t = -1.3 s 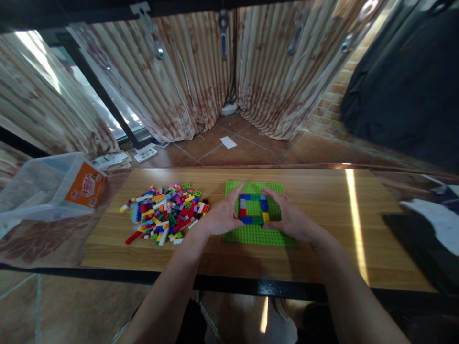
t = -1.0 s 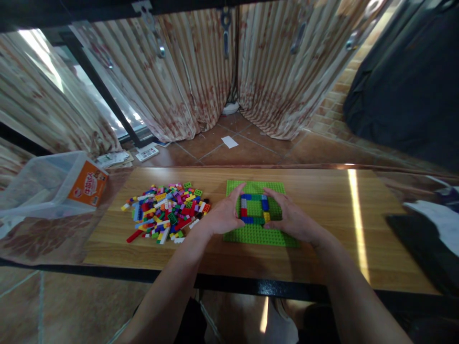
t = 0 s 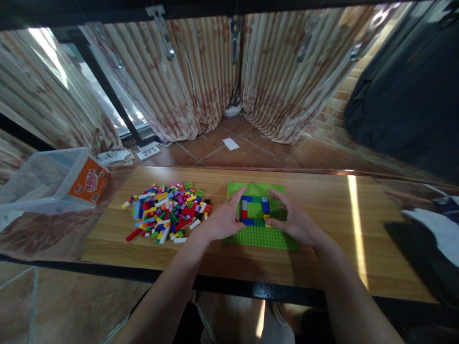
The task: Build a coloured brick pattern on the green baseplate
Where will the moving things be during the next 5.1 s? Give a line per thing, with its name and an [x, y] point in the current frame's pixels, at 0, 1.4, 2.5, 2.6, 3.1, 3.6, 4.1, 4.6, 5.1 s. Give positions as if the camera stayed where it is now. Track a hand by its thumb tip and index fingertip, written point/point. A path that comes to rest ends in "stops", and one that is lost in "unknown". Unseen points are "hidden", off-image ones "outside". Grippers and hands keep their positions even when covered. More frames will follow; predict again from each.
left hand: [242, 226]/[245, 187] [246, 225]/[243, 189] [245, 225]/[243, 189] [245, 225]/[242, 188] [244, 224]/[242, 185] [237, 217]/[238, 184] [236, 215]/[239, 186] [236, 216]/[241, 188] [243, 219]/[241, 188]
right hand: [266, 219]/[268, 190] [264, 205]/[265, 201] [276, 197]/[271, 197] [276, 198]/[272, 196] [277, 199]/[270, 197] [283, 199]/[276, 195] [279, 200]/[273, 196] [271, 206]/[268, 196] [264, 207]/[268, 203]

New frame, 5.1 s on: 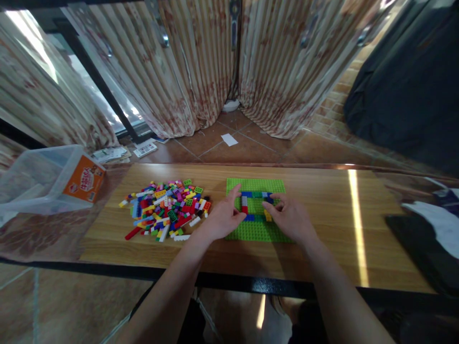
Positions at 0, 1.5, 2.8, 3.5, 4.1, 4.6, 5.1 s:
left hand: [243, 215]/[241, 184] [250, 221]/[244, 187] [248, 222]/[248, 195] [272, 245]/[272, 221] [266, 241]/[267, 217] [265, 240]/[267, 218] [265, 234]/[266, 215]
right hand: [265, 203]/[269, 198] [270, 203]/[266, 209] [272, 221]/[267, 218] [273, 220]/[267, 217] [271, 220]/[268, 219] [274, 217]/[271, 213] [270, 200]/[267, 190]

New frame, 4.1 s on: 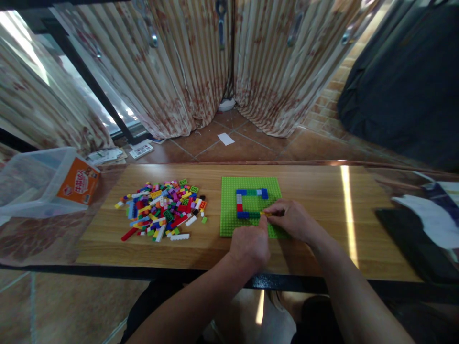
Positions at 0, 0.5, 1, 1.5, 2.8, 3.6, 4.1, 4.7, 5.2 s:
left hand: [261, 237]/[262, 214] [261, 237]/[262, 215] [260, 231]/[261, 212] [248, 217]/[247, 205] [236, 212]/[236, 195] [234, 210]/[235, 194] [237, 214]/[237, 194] [210, 194]/[209, 178] [170, 185]/[168, 174]
right hand: [266, 217]/[263, 216] [269, 214]/[266, 210] [265, 198]/[262, 188] [265, 197]/[262, 191] [282, 193]/[278, 188] [278, 200]/[274, 198] [274, 205]/[269, 200] [250, 203]/[247, 199] [211, 211]/[202, 203]

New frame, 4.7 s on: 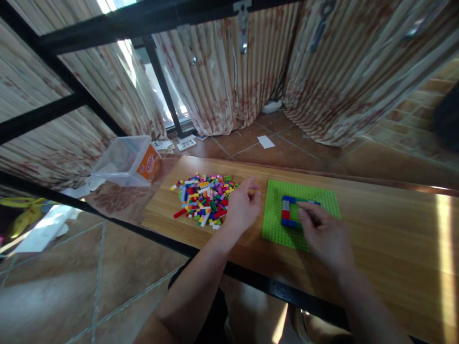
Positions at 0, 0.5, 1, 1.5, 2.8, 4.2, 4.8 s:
left hand: [257, 193]/[258, 177] [222, 177]/[220, 167] [184, 183]/[187, 173] [176, 190]/[182, 189] unknown
right hand: [301, 212]/[295, 207] [254, 209]/[245, 200] [249, 210]/[241, 205] [246, 212]/[243, 208] stops

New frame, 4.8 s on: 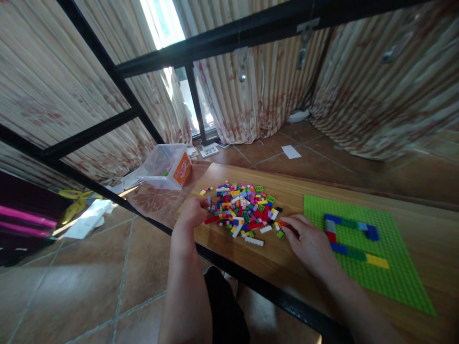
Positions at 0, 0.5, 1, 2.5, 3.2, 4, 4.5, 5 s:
grey brick: [204, 204] [270, 198] [297, 201] [311, 215] [312, 218] [350, 224] [329, 226] [321, 228]
yellow brick: hidden hidden [300, 216] [331, 231] [333, 234] [377, 239] [360, 238] [443, 246]
left hand: [206, 215]/[210, 211] [275, 208]/[273, 198] [300, 204]/[302, 210] [308, 219]/[307, 233] [304, 214]/[295, 226] [264, 207]/[271, 201] [323, 217]/[332, 220] [318, 218]/[330, 223]
right hand: [285, 226]/[278, 223] [293, 216]/[285, 211] [297, 221]/[293, 210] [315, 218]/[302, 226] [315, 218]/[306, 232] [345, 227]/[344, 224] [340, 238]/[334, 219] [413, 236]/[420, 238]

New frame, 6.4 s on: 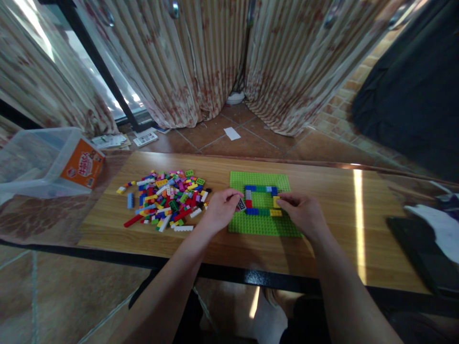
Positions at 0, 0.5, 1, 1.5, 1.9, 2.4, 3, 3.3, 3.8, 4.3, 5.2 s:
grey brick: [241, 204] [242, 206] [243, 207] [243, 208] [243, 207] [235, 193] [277, 192] [280, 199] [276, 203] stops
yellow brick: [276, 202] [275, 204] [277, 203] [276, 203] [277, 199] [230, 204] hidden hidden hidden hidden hidden
left hand: [240, 196]/[247, 199] [241, 198]/[248, 200] [241, 199]/[247, 202] [242, 200]/[248, 203] [241, 199]/[247, 202] [239, 195]/[239, 194] [242, 194]/[245, 198] [245, 201]/[249, 201] [247, 204]/[251, 205] stops
right hand: [277, 200]/[276, 198] [281, 202]/[278, 202] [276, 202]/[276, 201] [274, 200]/[276, 198] [276, 195]/[278, 194] [234, 207]/[231, 200] [271, 195]/[274, 190] [275, 201]/[282, 201] [272, 204]/[280, 205] [271, 204]/[279, 204] [276, 199]/[278, 204]

